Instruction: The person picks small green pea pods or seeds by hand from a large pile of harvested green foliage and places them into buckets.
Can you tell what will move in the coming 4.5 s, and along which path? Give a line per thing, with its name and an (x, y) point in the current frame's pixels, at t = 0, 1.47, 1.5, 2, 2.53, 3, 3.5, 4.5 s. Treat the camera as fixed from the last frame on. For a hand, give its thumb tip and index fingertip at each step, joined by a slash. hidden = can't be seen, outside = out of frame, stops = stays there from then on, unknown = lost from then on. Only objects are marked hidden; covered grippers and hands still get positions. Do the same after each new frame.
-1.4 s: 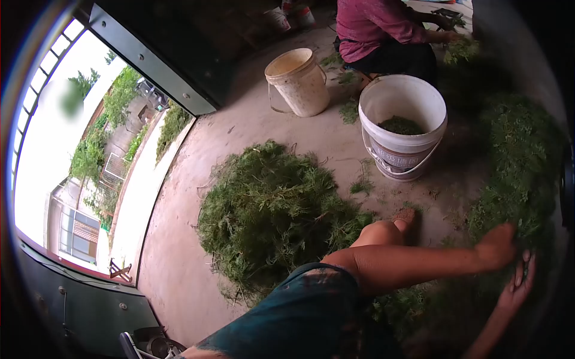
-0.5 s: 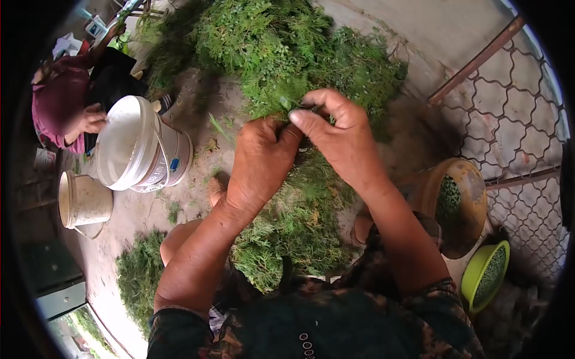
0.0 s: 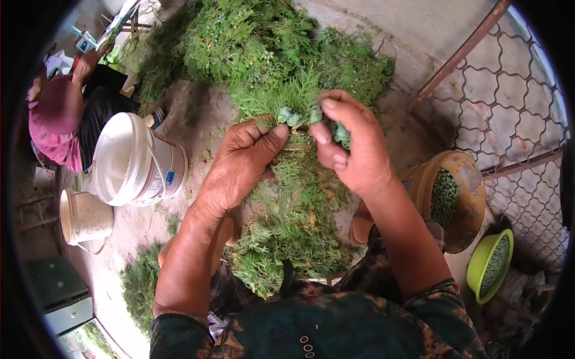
leafy green conifer sprig: (280, 112) (279, 129) (280, 129) (264, 129) (293, 138) (295, 127) (244, 145) (275, 143)
handful of green seed cones: (341, 134) (315, 142) (316, 142) (316, 147) (320, 150) (323, 152) (311, 156) hidden
left hand: (288, 128)/(289, 144) (285, 143)/(283, 155) (285, 143)/(284, 154) (256, 120)/(256, 134) (304, 147)/(294, 133) (316, 145)/(316, 141) (246, 108)/(247, 121) (275, 135)/(286, 156)
right hand: (332, 101)/(323, 111) (314, 119)/(300, 127) (316, 117)/(301, 124) (319, 123)/(298, 125) (334, 109)/(311, 118) (330, 107)/(309, 118) (308, 126)/(307, 137) (297, 151)/(290, 154)

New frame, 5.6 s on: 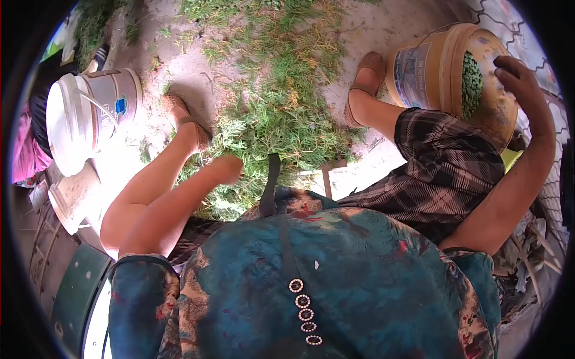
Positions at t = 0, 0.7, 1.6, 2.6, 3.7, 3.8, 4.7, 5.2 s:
clump of stripped green foliage: (270, 135) (273, 130) (231, 184) (262, 137) stops
left hand: (230, 177)/(232, 176) (275, 171)/(278, 165) (226, 219)/(228, 217) (273, 55)/(278, 49) outside outside (292, 17)/(294, 12) (272, 5)/(267, 2)
right hand: (499, 72)/(496, 64) (446, 58)/(444, 42) (332, 100)/(316, 68) (452, 95)/(420, 32) (413, 102)/(388, 45) (411, 108)/(387, 43) (434, 148)/(426, 69) (416, 116)/(390, 60)

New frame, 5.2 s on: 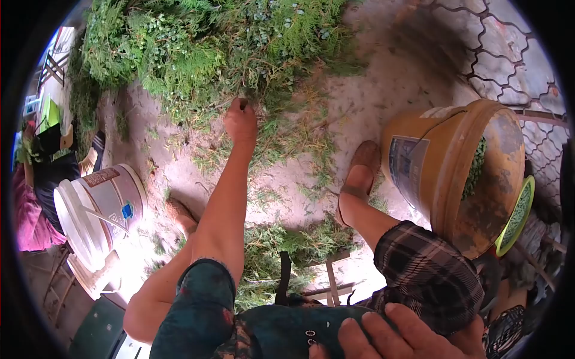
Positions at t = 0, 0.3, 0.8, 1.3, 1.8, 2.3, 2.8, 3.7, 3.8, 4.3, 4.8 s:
handful of green seed cones with stems: hidden hidden hidden hidden hidden (226, 158) (220, 156) (211, 153) (209, 153) (206, 151) (201, 146)
left hand: (250, 105)/(244, 99) (253, 100)/(242, 98) (271, 108)/(263, 99) (204, 117)/(200, 114) (220, 141)/(221, 137) (217, 149)/(223, 137) (197, 120)/(197, 118) (205, 150)/(204, 147) (204, 150)/(203, 146) (199, 118)/(191, 116) (187, 133)/(194, 129)
right hand: outside/(328, 345) outside/(318, 342) outside/(298, 343) outside/(286, 338) outside/(289, 336) (322, 358)/(286, 338) outside/(287, 338) outside/(287, 344) outside/(285, 345) outside/(283, 338) (334, 285)/(311, 237)

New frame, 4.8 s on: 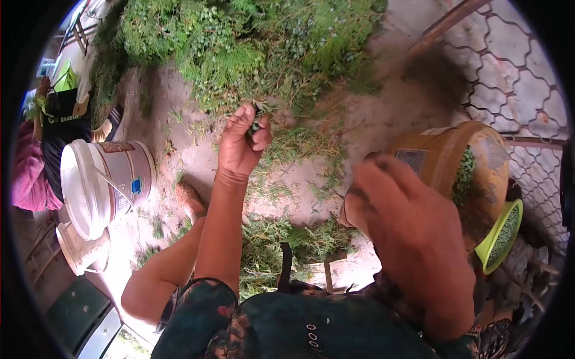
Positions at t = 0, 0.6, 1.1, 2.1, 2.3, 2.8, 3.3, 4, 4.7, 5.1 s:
handful of green seed cones with stems: (255, 122) (284, 175) (294, 123) hidden hidden hidden hidden hidden hidden hidden
left hand: (245, 109)/(252, 108) (323, 165)/(330, 163) (273, 97)/(309, 87) (256, 143)/(253, 117) (255, 133)/(250, 105) (275, 149)/(276, 139) (235, 122)/(235, 119) (243, 115)/(239, 112) (245, 114)/(245, 114) (297, 141)/(302, 132)
right hand: (375, 215)/(365, 172) (353, 180)/(350, 176) (347, 246)/(341, 243) (330, 324)/(321, 305) (332, 318)/(319, 297) (328, 313)/(309, 283) (323, 307)/(306, 277) (317, 305)/(299, 271) (324, 301)/(304, 267) (356, 196)/(371, 152)

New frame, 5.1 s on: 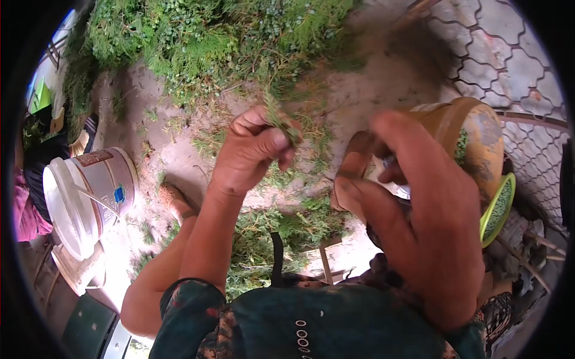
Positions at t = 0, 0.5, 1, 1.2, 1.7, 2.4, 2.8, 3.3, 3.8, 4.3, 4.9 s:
handful of green seed cones with stems: hidden hidden hidden hidden (266, 127) hidden hidden hidden hidden (216, 104) (216, 146)
left hand: (278, 131)/(283, 120) (312, 169)/(310, 163) (240, 148)/(236, 143) (241, 148)/(244, 145) (261, 126)/(265, 123) (351, 217)/(360, 136) (231, 107)/(229, 100) (227, 117)/(223, 104) (222, 108)/(213, 99) (207, 103)/(215, 88) (200, 79)/(241, 50)
right hand: (355, 196)/(370, 142) (312, 201)/(323, 187) (336, 235)/(346, 226) (355, 244)/(355, 229) (368, 242)/(364, 227) (415, 151)/(360, 159) (449, 175)/(410, 217) (428, 140)/(372, 180) (448, 207)/(401, 222) (491, 206)/(432, 274) (422, 143)/(371, 129)

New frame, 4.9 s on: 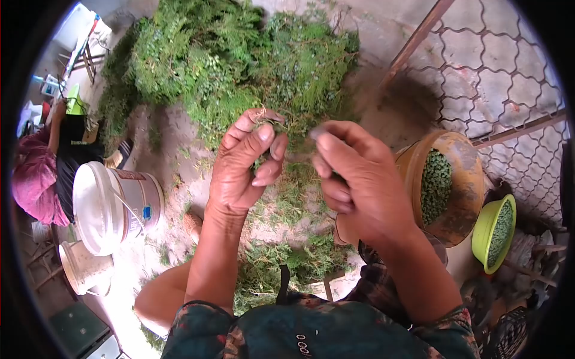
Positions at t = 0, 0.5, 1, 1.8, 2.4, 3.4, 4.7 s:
handful of green seed cones with stems: (264, 148) (228, 184) (232, 199) (224, 209) (225, 220) (207, 212) (222, 215)
left hand: (262, 123)/(275, 115) (220, 155)/(242, 151) (219, 179)/(235, 163) (214, 177)/(228, 194) (218, 187)/(229, 198) (199, 178)/(223, 176) (213, 189)/(233, 172)
right hand: (326, 138)/(318, 141) (313, 151)/(297, 163) (279, 154)/(269, 183) (242, 186)/(232, 173) (232, 192)/(221, 173) (239, 194)/(235, 194) (231, 186)/(233, 194)

